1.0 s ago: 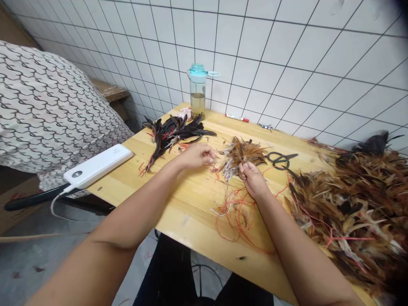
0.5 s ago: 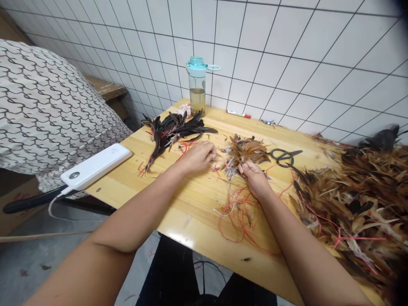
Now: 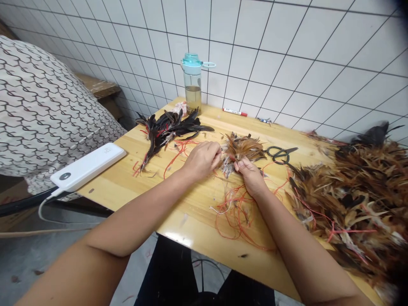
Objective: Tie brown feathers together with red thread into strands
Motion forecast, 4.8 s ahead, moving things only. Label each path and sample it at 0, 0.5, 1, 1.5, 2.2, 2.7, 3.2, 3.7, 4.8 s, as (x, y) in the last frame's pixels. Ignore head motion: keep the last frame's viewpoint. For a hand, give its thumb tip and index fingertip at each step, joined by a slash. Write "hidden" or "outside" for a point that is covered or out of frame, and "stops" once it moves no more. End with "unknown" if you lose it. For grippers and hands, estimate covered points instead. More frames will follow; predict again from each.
brown feather bunch: (238, 148) (241, 148) (234, 153) (227, 154) (221, 170) (231, 155) (231, 160) stops
left hand: (219, 153)/(218, 156) (223, 160)/(225, 162) (233, 169)/(230, 171) (225, 163)/(226, 166) (224, 164)/(222, 168) (227, 161)/(226, 166) (233, 165)/(230, 168) (232, 163)/(231, 165) (230, 168)/(231, 169)

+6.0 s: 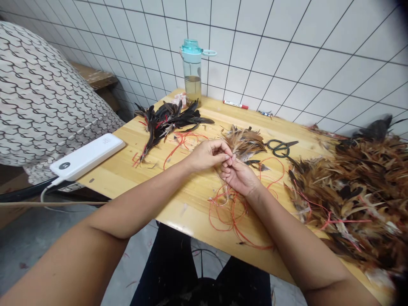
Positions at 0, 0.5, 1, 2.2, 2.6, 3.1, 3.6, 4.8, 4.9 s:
brown feather bunch: (230, 154) (228, 156) (228, 157) (228, 156) (227, 158) (228, 158) (226, 160) stops
left hand: (231, 158)/(231, 157) (223, 155)/(226, 151) (226, 159)/(230, 157) (226, 157)/(226, 159) (225, 157)/(226, 160) (225, 160)/(226, 163) (224, 163)/(224, 165) (218, 166)/(218, 167) (217, 167)/(216, 167)
right hand: (228, 153)/(229, 162) (228, 154)/(231, 159) (231, 159)/(228, 158) (231, 159)/(227, 161) (231, 161)/(230, 161) (233, 162)/(228, 160) (232, 165)/(226, 163) stops

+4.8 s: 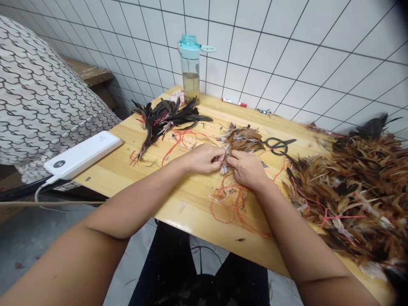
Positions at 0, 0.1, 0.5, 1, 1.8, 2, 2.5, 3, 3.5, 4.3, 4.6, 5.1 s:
brown feather bunch: (225, 159) (225, 159) (222, 159) (223, 154) (224, 153) (225, 152) (221, 141) (224, 143) (282, 114) (368, 198) hidden hidden
red thread: (237, 201) (237, 201) (236, 201) (236, 201) (236, 201) (236, 201) (238, 203) (237, 204) (247, 203) (246, 199) (246, 203) (239, 199)
left hand: (217, 163)/(217, 164) (216, 165)/(215, 165) (213, 163)/(213, 163) (215, 158)/(214, 159) (213, 158)/(212, 160) (218, 159)/(214, 160) (222, 153)/(214, 153) (232, 156)/(225, 154) (222, 144)/(221, 143) (215, 146)/(217, 146) (211, 148)/(209, 151) (207, 157)/(205, 160)
right hand: (232, 164)/(227, 164) (233, 165)/(227, 164) (232, 164)/(229, 165) (224, 167)/(226, 167) (230, 165)/(228, 167) (232, 165)/(230, 166) (226, 160)/(224, 158) (225, 160)/(223, 166) (277, 146)/(270, 152) (381, 203)/(383, 211) (261, 155)/(262, 159) (232, 155)/(230, 159)

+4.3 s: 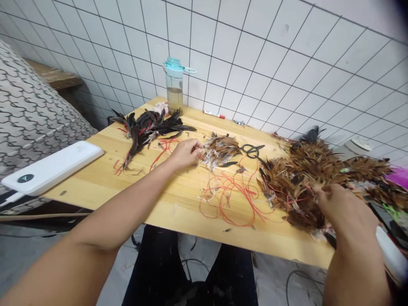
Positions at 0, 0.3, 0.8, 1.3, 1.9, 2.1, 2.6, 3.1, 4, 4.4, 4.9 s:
red thread: (229, 197) (229, 198) (223, 196) (221, 198) stops
left hand: (200, 152)/(202, 152) (196, 154)/(195, 157) (193, 163)/(191, 165) (210, 155)/(204, 155) (198, 147)/(199, 146) (193, 151)/(193, 153) (204, 155)/(202, 156) (193, 151)/(197, 153) (197, 144)/(201, 142) (209, 156)/(205, 158) (205, 142)/(206, 141)
right hand: (314, 185)/(317, 191) (238, 157)/(239, 160) (215, 159)/(214, 163) (208, 158)/(206, 157) (215, 154)/(212, 159) (216, 154)/(213, 158) (218, 153)/(215, 157) (216, 155)/(212, 158) (210, 158)/(209, 161) (209, 159)/(206, 160) (215, 154)/(212, 158)

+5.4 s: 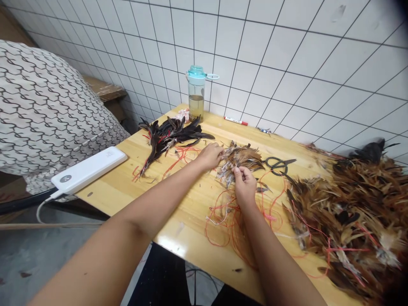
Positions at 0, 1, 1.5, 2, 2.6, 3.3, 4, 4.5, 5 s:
left hand: (222, 157)/(223, 157) (229, 160)/(223, 161) (232, 164)/(227, 165) (220, 154)/(221, 153) (215, 181)/(219, 184) (220, 166)/(220, 167) (223, 165)/(223, 167) (222, 153)/(222, 157) (220, 165)/(219, 168)
right hand: (236, 168)/(233, 171) (233, 169)/(230, 172) (231, 169)/(230, 171) (232, 169)/(232, 172) (233, 168)/(233, 172) (228, 171)/(227, 175) (226, 172)/(228, 177) (230, 170)/(232, 175) (232, 170)/(232, 175)

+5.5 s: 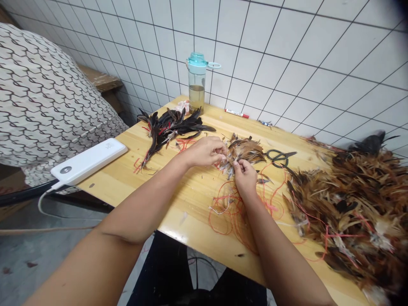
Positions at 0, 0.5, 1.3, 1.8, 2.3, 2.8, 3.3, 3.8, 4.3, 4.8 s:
left hand: (224, 157)/(224, 156) (223, 142)/(223, 146) (234, 159)/(238, 162) (234, 156)/(229, 160) (237, 160)/(230, 162) (217, 139)/(221, 139) (223, 139)/(227, 141) (220, 142)/(220, 141) (236, 159)/(234, 157) (223, 136)/(226, 136)

